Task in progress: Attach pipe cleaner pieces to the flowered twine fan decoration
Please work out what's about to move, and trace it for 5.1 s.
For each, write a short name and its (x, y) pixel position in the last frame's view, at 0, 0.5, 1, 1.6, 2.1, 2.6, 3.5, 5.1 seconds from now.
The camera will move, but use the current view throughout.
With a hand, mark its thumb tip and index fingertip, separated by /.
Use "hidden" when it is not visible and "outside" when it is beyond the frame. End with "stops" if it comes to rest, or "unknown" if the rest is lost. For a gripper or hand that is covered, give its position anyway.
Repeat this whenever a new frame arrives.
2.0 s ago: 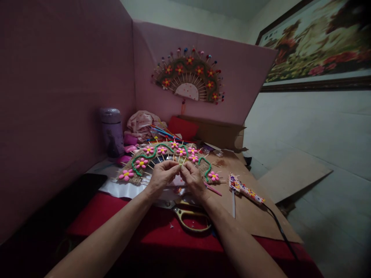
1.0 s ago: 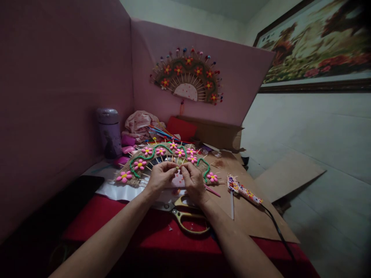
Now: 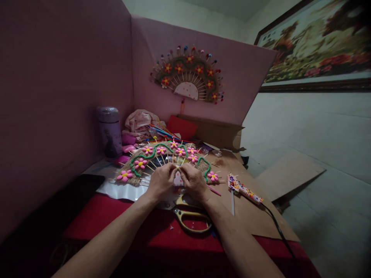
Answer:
flower-patterned hot glue gun: (242, 189) (242, 189) (242, 189) (242, 189) (242, 189) (242, 189) (242, 189) (254, 173)
left hand: (176, 169)/(178, 171) (175, 173)/(179, 173) (176, 173)/(179, 176) (177, 172)/(177, 177) (181, 167)/(181, 164) (177, 164)/(176, 163) (178, 166)/(179, 167) (181, 168)/(179, 169)
right hand: (180, 171)/(177, 173) (180, 172)/(177, 174) (181, 173)/(180, 178) (179, 173)/(177, 176) (179, 166)/(181, 173) (185, 163)/(185, 172) (180, 168)/(175, 166) (251, 180)/(250, 175)

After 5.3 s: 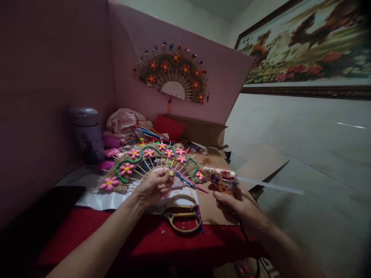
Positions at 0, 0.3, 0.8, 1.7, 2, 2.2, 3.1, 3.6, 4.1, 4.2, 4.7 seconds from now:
flower-patterned hot glue gun: (224, 179) (203, 184) (197, 184) (197, 185) (197, 185) (197, 185) (198, 185) (199, 185) (198, 184) stops
right hand: (215, 190)/(214, 194) (195, 195)/(199, 210) (189, 195)/(189, 204) (190, 196)/(193, 209) (190, 195)/(192, 209) (190, 195)/(194, 210) (190, 195)/(187, 204) stops

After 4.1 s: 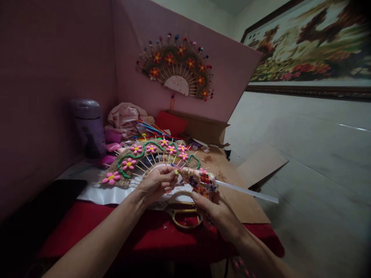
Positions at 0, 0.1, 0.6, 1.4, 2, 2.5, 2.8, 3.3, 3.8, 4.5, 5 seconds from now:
small yellow-green pipe cleaner coil: (176, 172) (177, 172) (177, 172) (177, 173) (176, 172) (177, 172) (177, 172) (177, 172) (169, 161) (108, 147) (112, 151)
flower-patterned hot glue gun: (203, 181) (202, 181) (202, 180) (201, 180) (201, 180) (205, 178) (215, 172) (230, 175) (230, 178) (230, 183) (230, 183)
left hand: (179, 174)/(178, 174) (179, 174)/(178, 175) (179, 174)/(179, 175) (179, 174)/(179, 175) (179, 174)/(179, 175) (179, 175)/(177, 176) (179, 175)/(177, 176) (178, 174)/(176, 175) (169, 162)/(167, 161) (111, 147)/(109, 148) (116, 150)/(113, 152)
right hand: (195, 193)/(191, 201) (195, 193)/(191, 202) (193, 192)/(191, 201) (192, 190)/(185, 190) (193, 190)/(185, 183) (196, 189)/(196, 202) (206, 182)/(204, 194) (229, 180)/(227, 174) (208, 171)/(204, 168) (143, 168)/(143, 170) (140, 171)/(143, 173)

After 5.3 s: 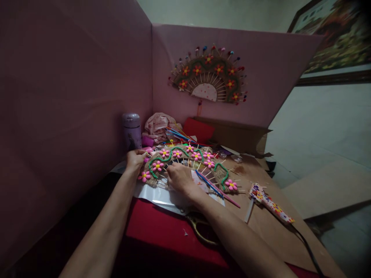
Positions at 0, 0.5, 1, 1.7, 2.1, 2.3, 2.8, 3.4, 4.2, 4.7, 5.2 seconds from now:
small yellow-green pipe cleaner coil: (147, 153) (146, 154) (147, 154) (146, 155) (147, 155) (147, 154) (149, 153) (154, 153) stops
left hand: (151, 152)/(148, 153) (151, 152)/(149, 153) (153, 152)/(149, 153) (151, 154)/(150, 152) (153, 153)/(151, 152) (153, 153)/(150, 152) (153, 152)/(152, 150) (156, 154)/(157, 148) (156, 153)/(156, 147) stops
right hand: (166, 173)/(169, 174) (166, 173)/(168, 174) (166, 174)/(169, 173) (168, 173)/(169, 174) (169, 173)/(169, 173) (169, 172)/(169, 173) (171, 171)/(170, 171) (176, 167)/(175, 169) stops

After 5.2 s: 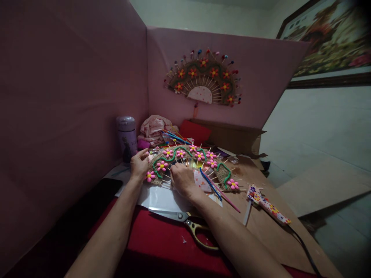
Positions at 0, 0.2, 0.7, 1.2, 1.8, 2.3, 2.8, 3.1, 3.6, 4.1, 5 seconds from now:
left hand: (149, 158)/(150, 150) (149, 154)/(149, 150) (153, 150)/(154, 152) (160, 156)/(163, 157) (199, 195)/(197, 201) (194, 187)/(189, 195) (193, 183)/(187, 191) (189, 185)/(190, 190) (190, 183)/(189, 188) (191, 186)/(192, 194) (192, 192)/(192, 198)
right hand: (173, 171)/(172, 172) (172, 171)/(172, 173) (171, 170)/(172, 172) (184, 156)/(187, 164) (212, 180)/(213, 183) (214, 183)/(217, 187) (219, 183)/(219, 185) (218, 179)/(217, 179) (211, 186)/(214, 186) (212, 186)/(212, 187) (214, 184)/(212, 186)

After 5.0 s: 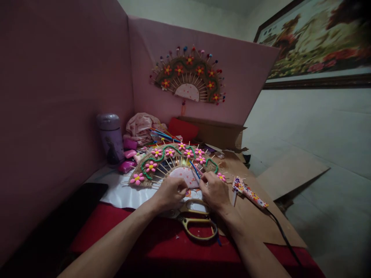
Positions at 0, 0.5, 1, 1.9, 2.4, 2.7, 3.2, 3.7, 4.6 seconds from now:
red pipe cleaner: hidden hidden hidden (171, 133) (169, 133) (171, 133) (188, 96) (227, 168) (233, 182)
blue pipe cleaner: (196, 172) (194, 175) (193, 175) (194, 177) (194, 177) (194, 177) (193, 174) (198, 184) (198, 184)
left hand: (182, 190)/(183, 196) (183, 186)/(187, 189) (186, 184)/(182, 192) (164, 130)/(163, 129) (163, 140)/(159, 139) (160, 138)/(159, 136) (176, 121)/(176, 122) (200, 180)/(196, 177) (190, 177)/(192, 181)
right hand: (202, 180)/(201, 181) (201, 180)/(200, 182) (200, 177)/(199, 181) (197, 180)/(198, 189) (197, 180)/(197, 189) (196, 180)/(197, 189) (199, 178)/(198, 187) (204, 181)/(198, 169) (208, 177)/(202, 169)

